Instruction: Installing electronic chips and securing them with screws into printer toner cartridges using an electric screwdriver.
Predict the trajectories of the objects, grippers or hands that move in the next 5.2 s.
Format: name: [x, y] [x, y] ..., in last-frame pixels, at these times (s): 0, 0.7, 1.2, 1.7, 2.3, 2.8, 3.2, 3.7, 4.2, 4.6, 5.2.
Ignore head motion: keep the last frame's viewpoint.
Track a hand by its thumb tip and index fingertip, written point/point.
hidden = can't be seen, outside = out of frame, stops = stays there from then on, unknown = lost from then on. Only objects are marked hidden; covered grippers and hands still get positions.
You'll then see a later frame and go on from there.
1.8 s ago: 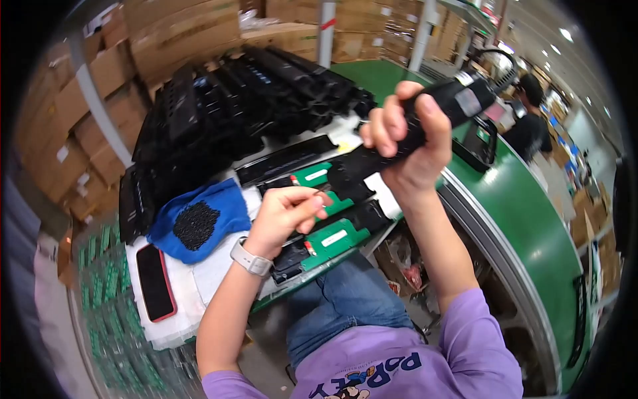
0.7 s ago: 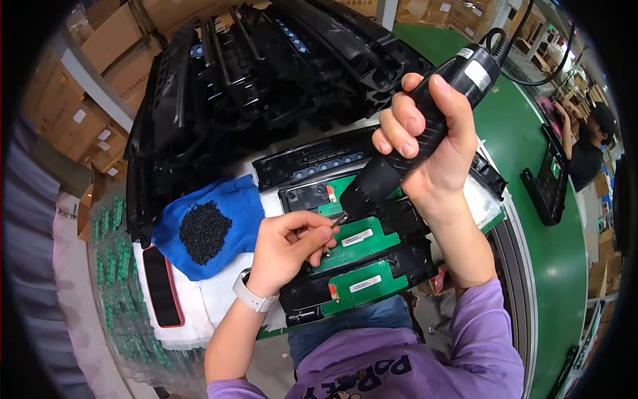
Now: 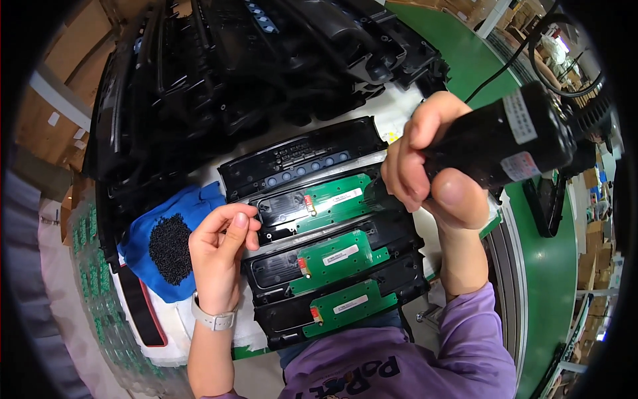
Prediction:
black electric screwdriver: [471, 147] [452, 135] [467, 167] [452, 173] [444, 171] [494, 154] [471, 159] [475, 184] [460, 169] [483, 170] [452, 183]
small black screw: hidden hidden hidden [313, 241] [317, 255] hidden hidden hidden hidden hidden hidden
left hand: [241, 214]/[252, 209] [252, 211]/[260, 205] [294, 238]/[301, 226] [305, 249]/[307, 238] [312, 259]/[310, 248] [216, 222]/[229, 210] [213, 214]/[231, 211] [238, 216]/[248, 214] [243, 209]/[254, 209] [252, 215]/[257, 208] [311, 256]/[311, 243]
right hand: [435, 184]/[418, 132] [380, 169]/[393, 147] [524, 127]/[495, 104] [509, 134]/[475, 114] [482, 120]/[452, 113] [492, 170]/[443, 130] [432, 195]/[415, 153] [399, 226]/[412, 179] [387, 217]/[402, 176] [458, 201]/[441, 159] [504, 157]/[471, 135]

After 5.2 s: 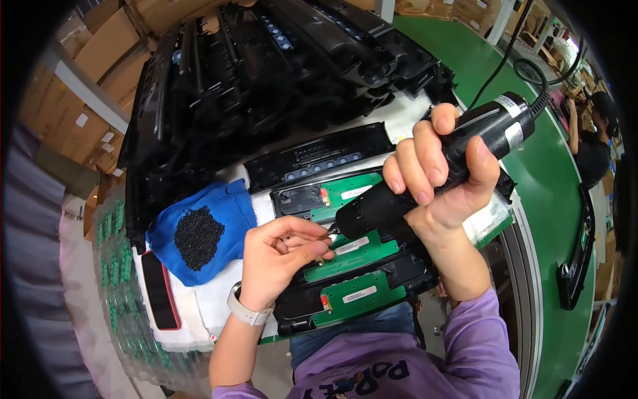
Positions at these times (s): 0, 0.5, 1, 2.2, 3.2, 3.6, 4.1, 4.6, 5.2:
black electric screwdriver: [437, 165] [437, 167] [438, 169] [395, 102] [469, 165] [460, 160] [497, 130] [465, 121] [456, 138]
small black screw: [328, 234] [327, 241] [333, 254] hidden hidden hidden hidden hidden hidden
left hand: [323, 243]/[323, 232] [325, 248]/[323, 236] [326, 260]/[325, 249] [277, 224]/[294, 233] [321, 252]/[320, 246] [327, 260]/[324, 255] [267, 219]/[270, 217] [271, 217]/[273, 221] [267, 215]/[286, 201]

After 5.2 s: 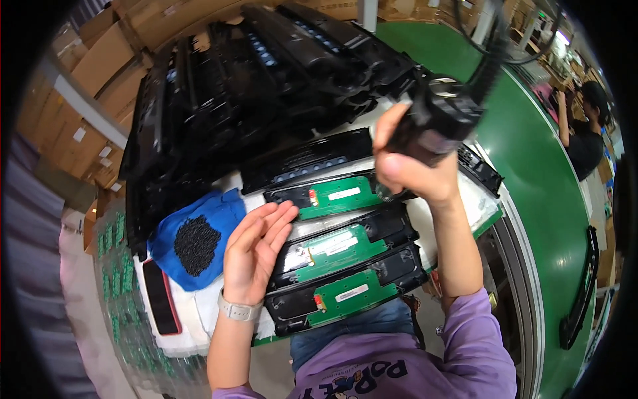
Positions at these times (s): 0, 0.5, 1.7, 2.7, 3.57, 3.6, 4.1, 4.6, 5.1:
black electric screwdriver: [427, 135] [364, 197] [409, 191] [395, 191] [384, 171] [380, 174] [351, 162] [384, 169] [396, 176]
left hand: [260, 220]/[277, 206] [285, 234]/[314, 223] [310, 253]/[311, 249] [319, 258]/[313, 249] [199, 226]/[182, 219] [194, 228]/[178, 223] [177, 227]/[174, 228] [274, 230]/[278, 229] [303, 245]/[305, 242]
right hand: [384, 160]/[386, 138] [422, 213]/[366, 174] [488, 174]/[437, 143] [467, 166]/[412, 140] [361, 189]/[347, 162] [357, 191]/[344, 163] [297, 216]/[310, 189] [424, 157]/[369, 137] [471, 139]/[415, 121]

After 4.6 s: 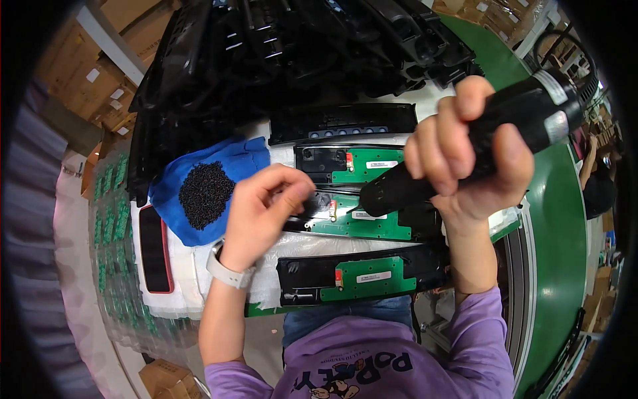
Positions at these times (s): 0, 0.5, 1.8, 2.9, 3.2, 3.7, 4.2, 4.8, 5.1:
black electric screwdriver: [474, 140] [472, 153] [492, 133] [477, 158] [520, 145] [486, 97] [327, 92] [434, 98] [455, 113]
left hand: [304, 188]/[308, 188] [335, 211]/[337, 207] [351, 253]/[348, 242] [351, 256]/[356, 247] [355, 250]/[357, 241] [350, 247]/[359, 233] [335, 224]/[330, 220] [311, 186]/[313, 183] [331, 212]/[329, 202]
right hand: [516, 139]/[463, 104] [547, 138]/[505, 103] [484, 141]/[451, 114] [406, 179]/[423, 156] [508, 162]/[487, 120] [448, 98]/[425, 69] [273, 121]/[279, 100] [453, 57]/[413, 45] [480, 81]/[443, 62]

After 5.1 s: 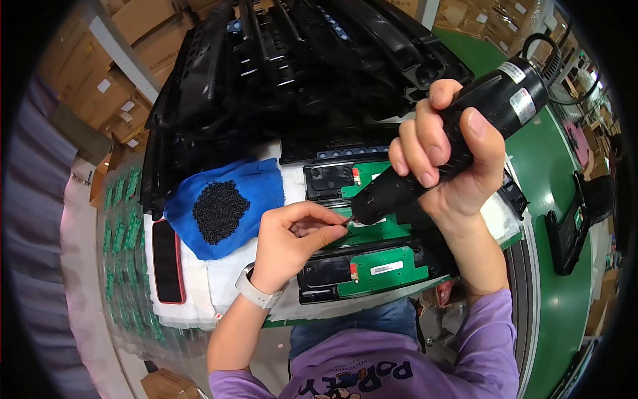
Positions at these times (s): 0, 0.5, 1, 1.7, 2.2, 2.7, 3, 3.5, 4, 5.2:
black electric screwdriver: [451, 140] [471, 148] [462, 149] [479, 156] [477, 161] [460, 153] [440, 130] [398, 133] [385, 137] [446, 152]
left hand: [340, 230]/[339, 220] [339, 228]/[338, 221] [346, 236]/[348, 228] [338, 228]/[343, 221] [339, 229]/[342, 219] [336, 227]/[336, 214] [317, 211]/[317, 207] [328, 224]/[324, 222] [332, 224]/[324, 224] [338, 232]/[339, 225]
right hand: [474, 109]/[440, 93] [504, 116]/[471, 92] [492, 128]/[442, 107] [532, 147]/[481, 110] [531, 155]/[480, 113] [501, 114]/[471, 98] [420, 124]/[394, 110] [340, 162]/[345, 138] [323, 177]/[334, 152] [489, 112]/[451, 98]

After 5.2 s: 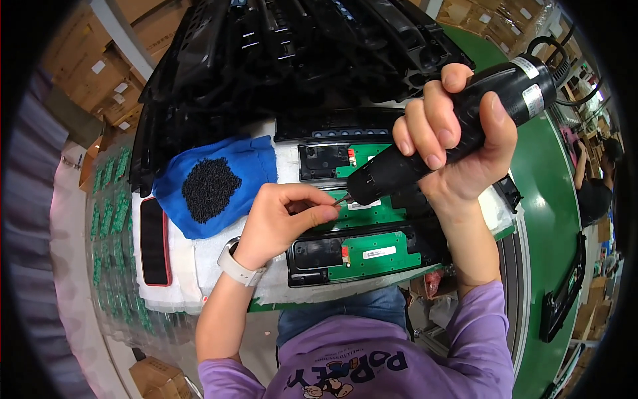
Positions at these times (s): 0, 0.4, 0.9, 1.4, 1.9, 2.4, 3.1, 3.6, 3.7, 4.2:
black electric screwdriver: [452, 129] [446, 131] [436, 134] [408, 154] [465, 142] [464, 129] [467, 130] [476, 147] [478, 151] [470, 153]
small black screw: hidden hidden hidden hidden hidden hidden hidden [315, 192] [322, 195] [335, 203]
left hand: [333, 211]/[333, 205] [334, 218]/[332, 210] [333, 212]/[333, 204] [336, 215]/[334, 210] [285, 179]/[283, 172] [207, 176]/[204, 176] [271, 167]/[280, 163] [304, 189]/[314, 185] [312, 193]/[322, 191] [326, 203]/[334, 202]
right hand: [495, 94]/[459, 76] [478, 89]/[443, 77] [384, 168]/[376, 134] [342, 205]/[355, 173] [505, 165]/[451, 120] [496, 136]/[445, 104] [506, 131]/[453, 102] [549, 142]/[498, 96] [555, 148]/[505, 98] [536, 155]/[483, 104]

